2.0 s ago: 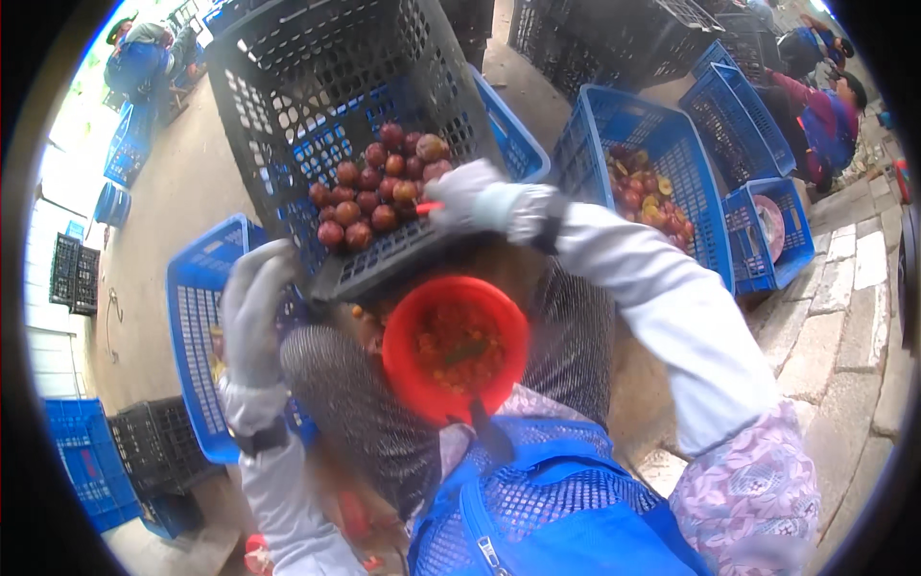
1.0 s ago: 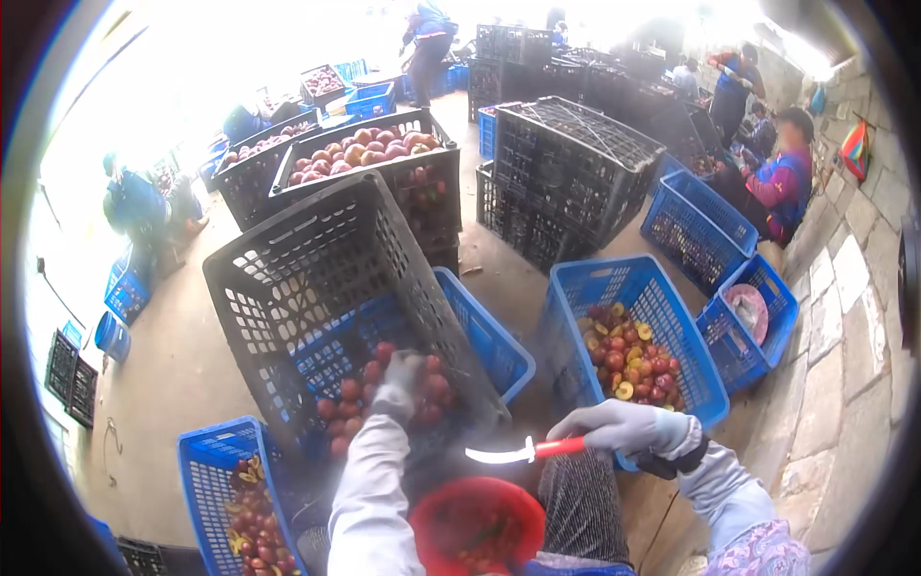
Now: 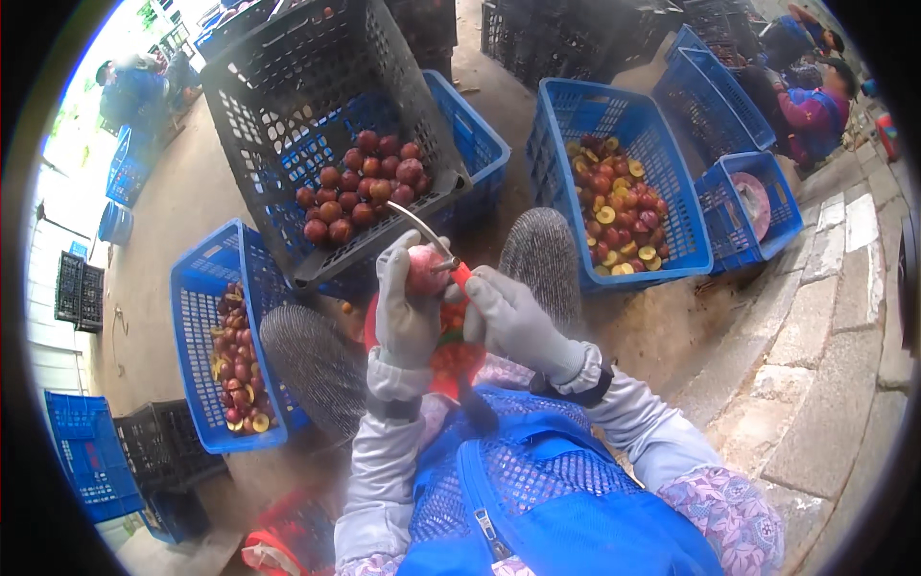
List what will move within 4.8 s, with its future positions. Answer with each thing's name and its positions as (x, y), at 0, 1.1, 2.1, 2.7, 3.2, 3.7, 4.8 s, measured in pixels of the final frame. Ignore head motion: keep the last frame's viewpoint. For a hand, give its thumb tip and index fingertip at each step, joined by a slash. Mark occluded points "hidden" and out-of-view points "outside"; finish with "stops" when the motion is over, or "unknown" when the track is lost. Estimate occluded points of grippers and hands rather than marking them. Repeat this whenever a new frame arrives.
red-handled curved knife: (443, 253) (476, 256) (429, 309) (445, 326) (448, 320) (446, 324) (453, 337)
red-yellow plum: (424, 268) (391, 280) (405, 304) (404, 312) (413, 312) (410, 313) (401, 332)
left hand: (391, 262)/(416, 238) (358, 279)/(395, 258) (373, 301)/(402, 276) (408, 310)/(426, 295) (414, 308)/(433, 292) (419, 316)/(433, 298) (420, 351)/(394, 307)
right hand: (472, 284)/(457, 303) (496, 273)/(461, 303) (443, 333)/(452, 347) (455, 338)/(453, 345) (463, 325)/(458, 341) (457, 332)/(457, 341) (463, 341)/(476, 357)

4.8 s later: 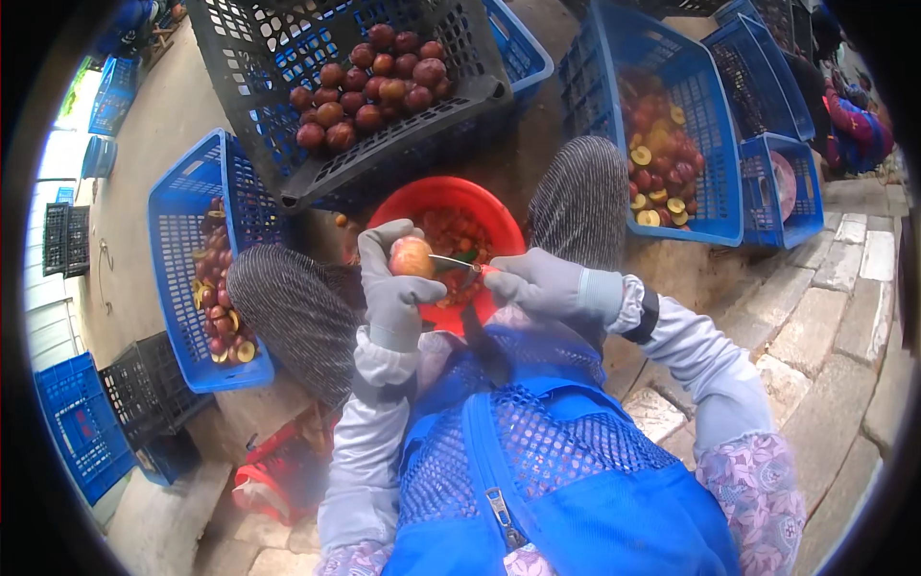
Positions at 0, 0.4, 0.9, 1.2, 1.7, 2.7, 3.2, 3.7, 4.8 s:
red-handled curved knife: (471, 265) (507, 267) (443, 150) (417, 106) (417, 106) (417, 106) (417, 106) (417, 106) (454, 101)
red-yellow plum: (412, 258) (370, 257) (354, 207) hidden hidden hidden (434, 310) (422, 335) hidden
left hand: (434, 284)/(405, 225) (366, 269)/(362, 234) (316, 184)/(353, 173) (345, 180)/(365, 168) (378, 254)/(361, 243) (450, 349)/(454, 328) (407, 269)/(450, 273) (466, 314)/(452, 277) (393, 45)/(381, 34)
right hand: (488, 277)/(498, 294) (524, 268)/(552, 274) (364, 120)/(385, 119) (356, 173)/(376, 177) (362, 243)/(374, 252) (395, 359)/(404, 350) (449, 233)/(438, 255) (424, 367)/(407, 306) (512, 92)/(498, 92)

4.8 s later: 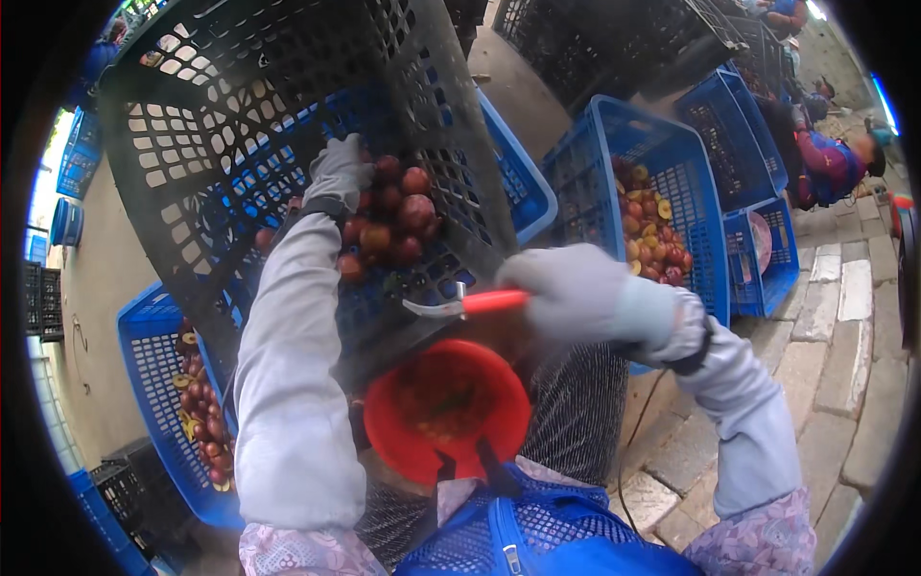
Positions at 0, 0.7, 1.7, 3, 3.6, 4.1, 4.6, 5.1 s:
red-handled curved knife: (468, 304) (509, 409) (479, 461) (455, 439) (467, 454) (465, 447) stops
red plum: hidden (410, 409) (437, 454) (441, 456) (435, 462) (443, 461) (438, 456) (434, 457)
left hand: (372, 165)/(356, 148) (356, 410)/(417, 362) (400, 454)/(442, 434) (424, 455)/(421, 431) (395, 466)/(439, 428) (408, 467)/(443, 431) (451, 461)/(448, 432) (460, 464)/(431, 441)
right hand: (534, 295)/(514, 282) (548, 445)/(512, 421) (508, 488)/(492, 483) (478, 449)/(482, 488) (489, 483)/(496, 483) (485, 480)/(493, 470) (486, 478)/(486, 473) (485, 472)/(495, 468)

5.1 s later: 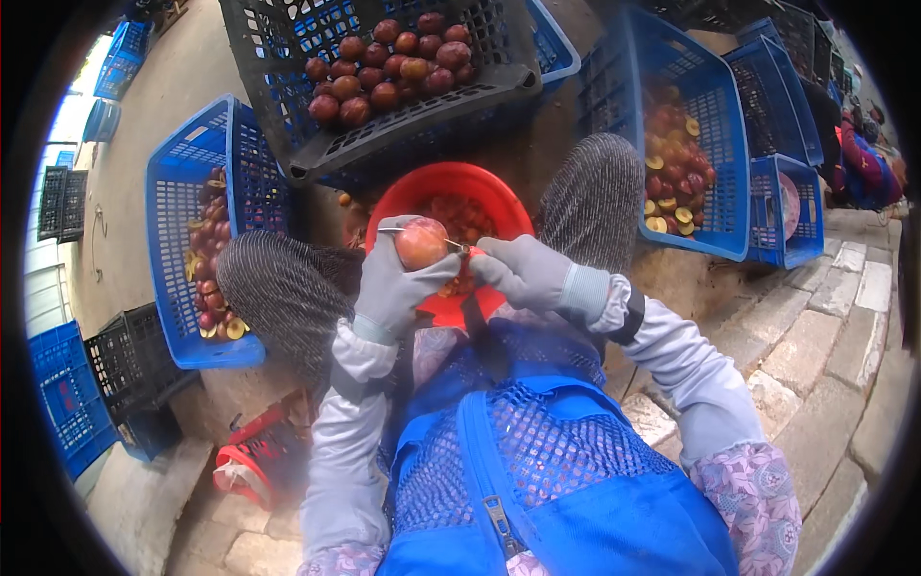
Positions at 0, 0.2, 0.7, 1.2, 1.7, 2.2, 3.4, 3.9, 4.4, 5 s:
red-handled curved knife: (463, 248) (454, 254) (454, 263) (467, 268) (430, 104) (411, 88) stops
red plum: (422, 243) (412, 240) (405, 260) (403, 262) (351, 203) hidden hidden hidden hidden (348, 237)
left hand: (448, 255)/(423, 227) (413, 242)/(443, 213) (425, 286)/(380, 220) (412, 289)/(393, 233) (329, 208)/(342, 180) (375, 185)/(353, 164) (386, 195)/(380, 196) (371, 186)/(380, 179) (328, 224)/(328, 204) (341, 198)/(364, 211)
right hand: (474, 259)/(485, 274) (466, 263)/(463, 278) (468, 276)/(483, 283) (484, 282)/(500, 280) (444, 103)/(476, 112) (346, 155)/(367, 161) (360, 188)/(374, 197) (333, 201)/(349, 200) (314, 230)/(320, 215) (355, 150)/(359, 175)

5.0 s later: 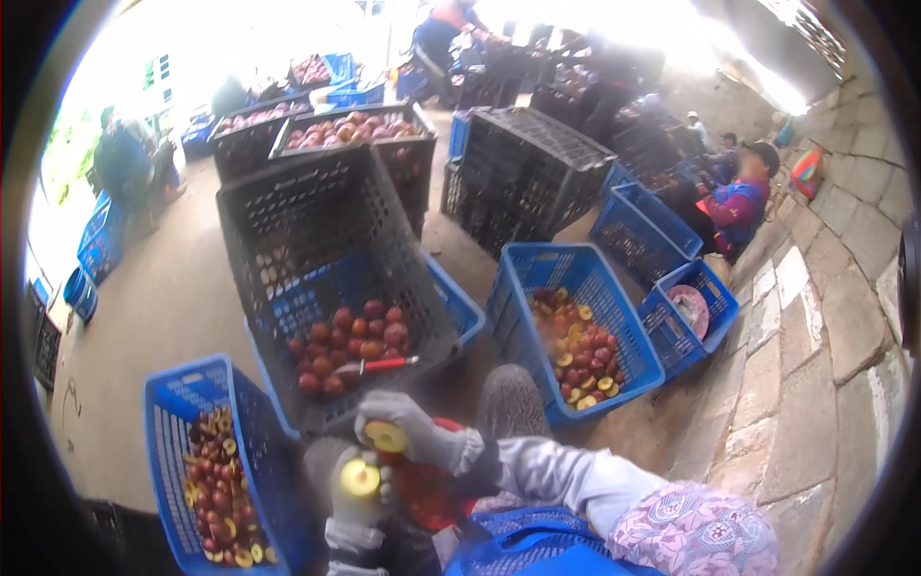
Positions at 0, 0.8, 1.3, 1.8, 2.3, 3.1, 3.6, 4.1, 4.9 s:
red plum: (360, 478) (373, 477) (388, 471) (401, 476) (420, 466) (467, 485) (477, 485) hidden hidden
plum half: (384, 435) (445, 444) (487, 421) (495, 437) (557, 407) hidden hidden hidden hidden
left hand: (347, 452)/(369, 459) (354, 454)/(380, 458) (373, 448)/(396, 448) (385, 453)/(409, 452) (400, 438)/(432, 441) (439, 467)/(474, 441) (475, 472)/(482, 461) (198, 500)/(182, 482) (227, 492)/(226, 466)
right hand: (364, 419)/(370, 434) (432, 416)/(429, 433) (485, 387)/(464, 401) (490, 401)/(473, 418) (556, 371)/(540, 389) (468, 503)/(457, 463) (481, 499)/(461, 474) (563, 329)/(565, 311) (382, 345)/(380, 343)

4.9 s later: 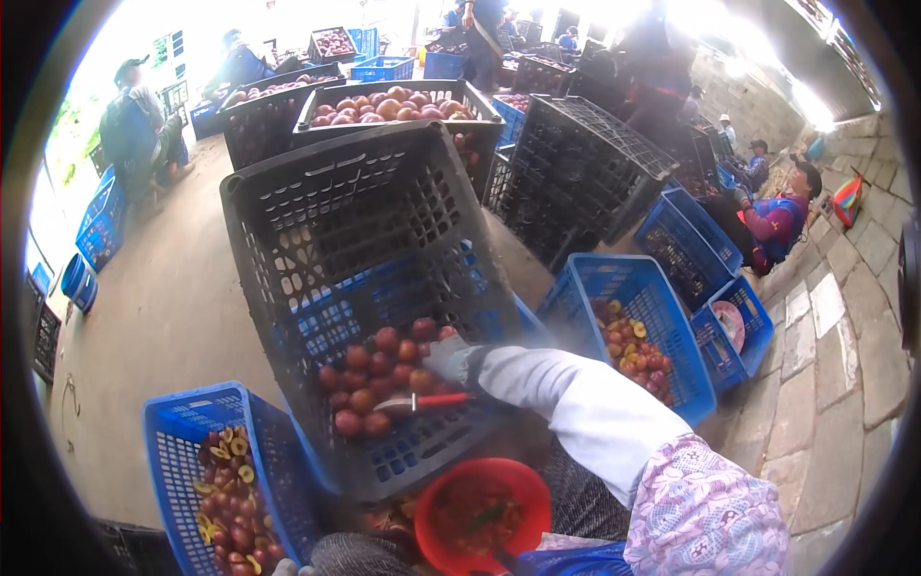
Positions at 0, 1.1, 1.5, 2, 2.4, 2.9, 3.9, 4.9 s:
red-handled curved knife: (422, 402) (416, 411) (434, 378) (586, 494) (571, 516) (521, 541) (514, 504) (501, 555)
red plum: hidden (456, 543) (454, 537) (501, 542) (516, 528) (521, 553) (480, 558) (479, 557)
left hand: outside/(280, 571) (413, 538)/(453, 515) (402, 544)/(440, 521) (460, 547)/(490, 514) (502, 536)/(494, 507) (510, 545)/(498, 524) (454, 566)/(453, 537) (449, 557)/(451, 537)
right hand: (427, 363)/(424, 359) (444, 414)/(434, 395) (441, 401)/(434, 381) (595, 504)/(574, 498) (565, 537)/(565, 523) (534, 554)/(542, 532) (513, 521)/(520, 510) (506, 563)/(517, 550)

